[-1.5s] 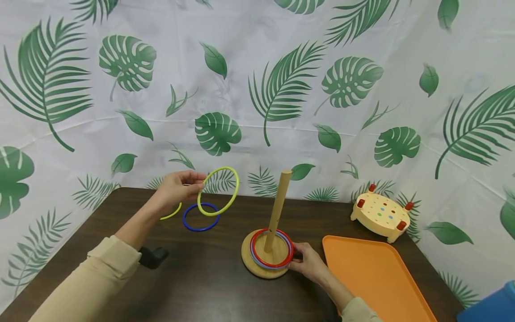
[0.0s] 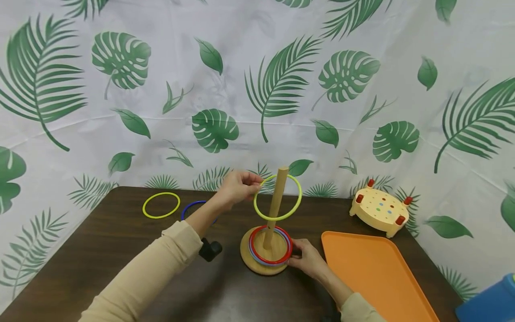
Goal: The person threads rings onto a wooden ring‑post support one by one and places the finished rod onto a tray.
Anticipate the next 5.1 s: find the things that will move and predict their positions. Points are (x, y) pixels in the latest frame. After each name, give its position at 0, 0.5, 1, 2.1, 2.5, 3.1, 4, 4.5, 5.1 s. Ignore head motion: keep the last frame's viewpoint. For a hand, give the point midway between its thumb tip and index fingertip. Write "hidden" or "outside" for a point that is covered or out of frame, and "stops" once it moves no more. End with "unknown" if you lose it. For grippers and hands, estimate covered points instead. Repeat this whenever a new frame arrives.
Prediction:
pale yellow ring: (278, 197) (268, 230) (270, 242) stops
left hand: (265, 186) (256, 217) (259, 227) (258, 230) (236, 221) (191, 211) (186, 214) (185, 216) (184, 219)

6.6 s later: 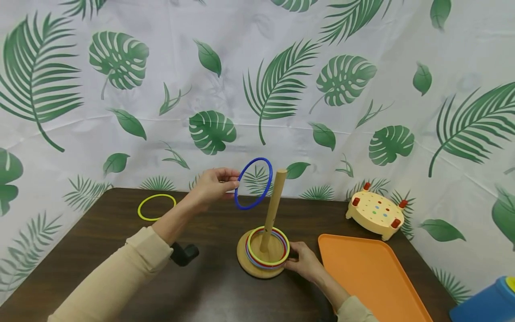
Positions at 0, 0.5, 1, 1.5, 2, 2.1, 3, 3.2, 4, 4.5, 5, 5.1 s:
dark blue ring: (253, 183) (275, 189) (274, 212) (270, 234) (269, 240) (269, 242) stops
left hand: (242, 180) (261, 183) (261, 206) (255, 226) (255, 230) (255, 230) (255, 231) (254, 229) (211, 211) (170, 205) (148, 206) (146, 207)

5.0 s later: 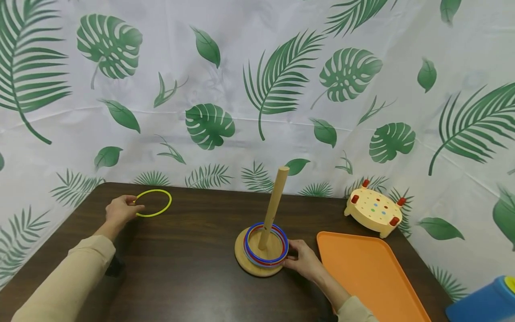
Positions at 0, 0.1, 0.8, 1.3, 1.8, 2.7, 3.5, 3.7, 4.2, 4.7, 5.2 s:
bright yellow-green ring: (152, 203) (152, 203) (151, 202) (152, 207) (152, 214) (197, 189) (253, 176) (266, 177) (276, 196) (268, 227) (270, 237)
left hand: (142, 204) (140, 204) (136, 206) (134, 209) (134, 214) (183, 189) (237, 170) (250, 172) (259, 189) (253, 217) (257, 225)

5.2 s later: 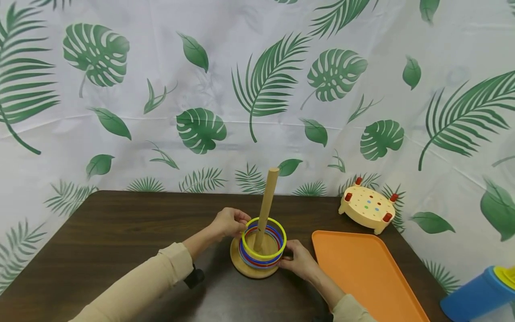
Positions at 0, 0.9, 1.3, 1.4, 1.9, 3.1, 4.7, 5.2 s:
dark blue ring: (262, 244) (262, 244) (262, 244) (262, 244) (262, 244) (262, 244) (257, 241) (249, 230)
bright yellow-green ring: (264, 238) (263, 242) (263, 243) (263, 243) (263, 244) (263, 244) (257, 239) (249, 227)
wooden ring post with round base: (261, 231) (261, 231) (261, 231) (261, 231) (261, 231) (261, 231) (254, 227) (245, 214)
orange plastic tray: (366, 279) (366, 279) (366, 279) (366, 279) (366, 279) (366, 279) hidden (297, 264)
left hand: (251, 226) (250, 230) (250, 232) (249, 232) (246, 228) (267, 222) (260, 215) (251, 203)
right hand: (278, 258) (278, 255) (278, 256) (278, 257) (278, 257) (300, 246) unknown

